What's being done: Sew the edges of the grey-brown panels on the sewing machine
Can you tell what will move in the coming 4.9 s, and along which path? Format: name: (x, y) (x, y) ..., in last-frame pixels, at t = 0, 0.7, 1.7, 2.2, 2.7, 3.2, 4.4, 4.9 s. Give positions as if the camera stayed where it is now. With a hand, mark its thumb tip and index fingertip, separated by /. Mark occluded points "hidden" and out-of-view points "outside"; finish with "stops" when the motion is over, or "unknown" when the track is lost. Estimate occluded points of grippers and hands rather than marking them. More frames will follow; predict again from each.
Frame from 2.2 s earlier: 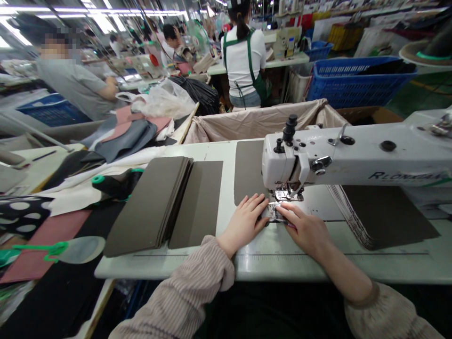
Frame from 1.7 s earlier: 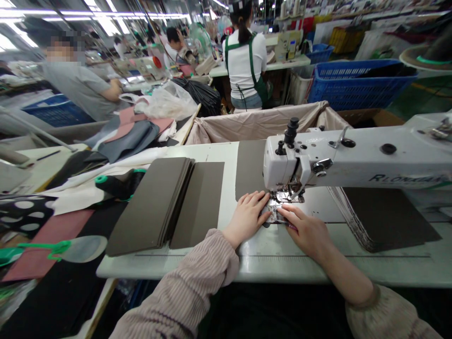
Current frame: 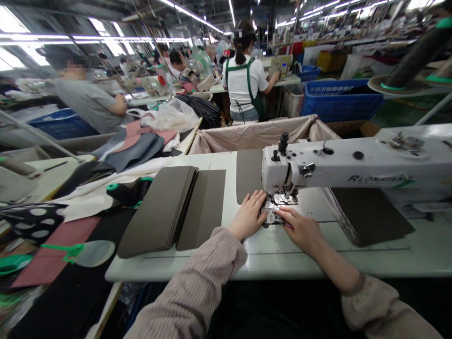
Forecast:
grey-brown fabric panel: (250, 176) (241, 263) (258, 243) (261, 243) (261, 243) (263, 243) (259, 237) (257, 237)
small thread snips: (281, 223) (280, 236) (333, 279) (326, 279) (323, 278) (329, 275) (331, 272) (330, 271)
left hand: (266, 212)/(268, 196) outside/(268, 330) (310, 276)/(312, 276) (310, 270)/(312, 270) (309, 268)/(312, 270) (312, 266)/(312, 276) (316, 264)/(317, 264) (314, 261)/(315, 262)
right hand: (287, 223)/(276, 211) (285, 239)/(270, 225) (335, 287)/(331, 286) (331, 288)/(332, 292) (328, 287)/(331, 294) (331, 282)/(334, 291) (334, 279)/(337, 285) (334, 278)/(336, 285)

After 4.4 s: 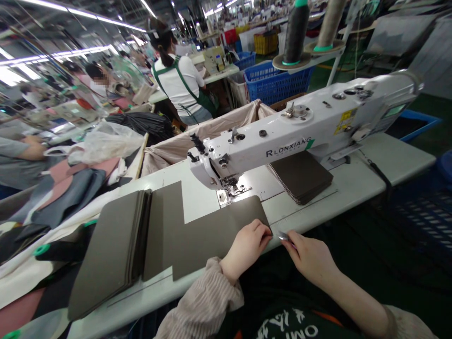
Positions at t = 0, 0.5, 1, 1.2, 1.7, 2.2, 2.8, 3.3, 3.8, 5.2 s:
grey-brown fabric panel: (215, 236) (215, 237) (216, 236) (215, 237) (213, 239) (214, 238) (213, 238) (214, 240) (219, 256) (100, 247)
left hand: (269, 237)/(270, 236) (270, 235)/(270, 236) (271, 236)/(271, 237) (269, 234)/(269, 235) (271, 237)/(270, 235) (270, 233)/(270, 234) (267, 231)/(266, 234) (242, 283)/(244, 268) (178, 296)/(187, 282) (129, 279)/(129, 259)
right hand: (286, 242)/(291, 246) (285, 242)/(290, 246) (286, 240)/(291, 245) (285, 240)/(290, 245) (284, 243)/(289, 248) (282, 240)/(286, 246) (283, 236)/(288, 242) (275, 239)/(276, 226) (282, 239)/(275, 237) unknown

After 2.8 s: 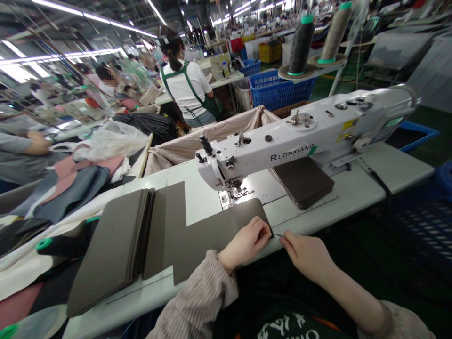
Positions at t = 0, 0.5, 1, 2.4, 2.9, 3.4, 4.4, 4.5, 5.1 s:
grey-brown fabric panel: (216, 238) (218, 240) (222, 256) (104, 243) (107, 239) (107, 247) stops
grey-brown fabric panel: (303, 180) (303, 180) (303, 180) hidden hidden (254, 259) (235, 254) stops
small thread snips: (282, 237) (283, 237) (292, 238) hidden hidden hidden (243, 216) stops
left hand: (269, 234)/(268, 236) (244, 284)/(246, 269) (179, 295)/(189, 281) (131, 276)/(131, 256) (137, 275)/(134, 257) (244, 266)/(244, 236) (231, 228)/(227, 205) stops
right hand: (284, 240)/(289, 245) (276, 242)/(277, 229) (284, 241)/(276, 239) unknown

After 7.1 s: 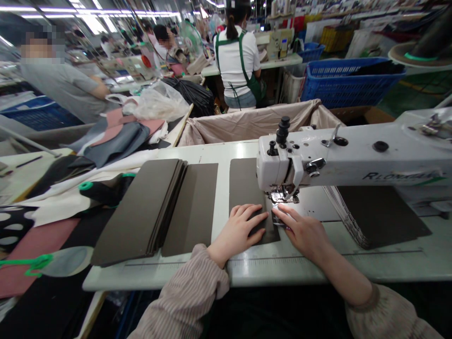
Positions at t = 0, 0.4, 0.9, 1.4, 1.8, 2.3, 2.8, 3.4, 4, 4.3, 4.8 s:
grey-brown fabric panel: (249, 196) (246, 187) (245, 176) (244, 171) (244, 171) (245, 170) (245, 172) (236, 280) (252, 249) (255, 249) (257, 252)
small thread snips: (280, 224) (279, 224) (279, 224) (279, 224) (279, 224) (280, 224) (282, 222) (297, 264) (361, 290) (346, 295) (328, 289)
left hand: (263, 230)/(270, 215) (264, 230)/(270, 214) (266, 225)/(268, 205) (267, 220)/(266, 199) unknown
right hand: (288, 225)/(274, 210) (288, 226)/(274, 209) (289, 226)/(275, 210) (289, 225)/(275, 210) (289, 225)/(275, 210) (289, 225)/(275, 210) (291, 224)/(278, 210) (301, 265)/(283, 246) (348, 283)/(344, 285) (341, 300)/(336, 293) (332, 295)/(333, 303)

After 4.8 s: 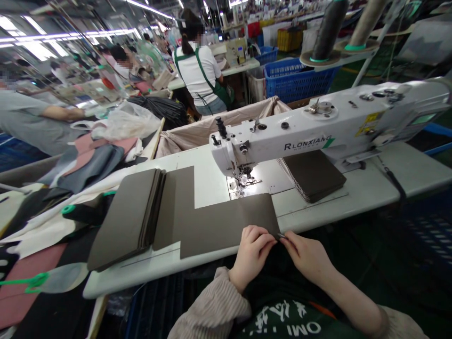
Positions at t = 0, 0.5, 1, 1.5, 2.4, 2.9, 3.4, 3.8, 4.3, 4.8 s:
grey-brown fabric panel: (227, 224) (240, 220) (229, 253) outside (119, 218) stops
grey-brown fabric panel: (314, 173) (314, 173) (314, 173) (295, 197) (258, 244) (239, 248) (242, 239) (240, 233) (239, 236) (239, 226)
small thread snips: (284, 237) (302, 220) (286, 202) (273, 232) (242, 299) (250, 201) stops
left hand: (272, 243)/(274, 244) (208, 246)/(214, 233) (133, 234)/(144, 235) outside (239, 234)/(245, 214) (237, 222)/(235, 198) unknown
right hand: (285, 240)/(288, 246) (292, 220)/(287, 216) (274, 208)/(272, 206) unknown

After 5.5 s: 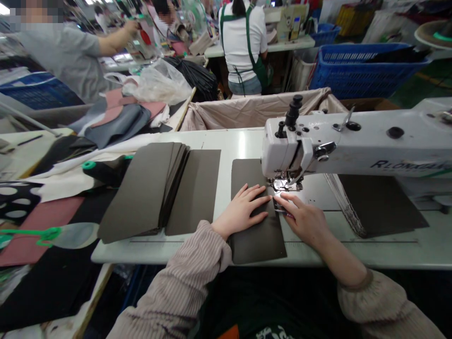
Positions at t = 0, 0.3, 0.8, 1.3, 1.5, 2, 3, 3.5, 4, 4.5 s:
grey-brown fabric panel: (254, 206) (252, 196) (250, 181) (249, 172) (248, 168) (248, 160) (248, 156) (248, 156) (246, 164) (239, 259)
small thread snips: (281, 211) (282, 211) (282, 212) (280, 211) (280, 211) (279, 211) (281, 212) (280, 211) (282, 210) (282, 231)
left hand: (267, 214)/(274, 198) (266, 213)/(273, 198) (266, 213)/(273, 197) (266, 212)/(272, 195) (266, 210)/(271, 194) (265, 202)/(268, 186) (266, 198)/(268, 184) (266, 198)/(268, 184) (270, 207)/(262, 183) outside/(259, 331)
right hand: (286, 212)/(276, 197) (286, 212)/(276, 197) (286, 212)/(276, 197) (286, 212)/(276, 197) (287, 212)/(277, 197) (287, 212)/(276, 197) (288, 212)/(276, 197) (288, 212)/(276, 197) (290, 211)/(279, 197) (289, 232)/(272, 216)

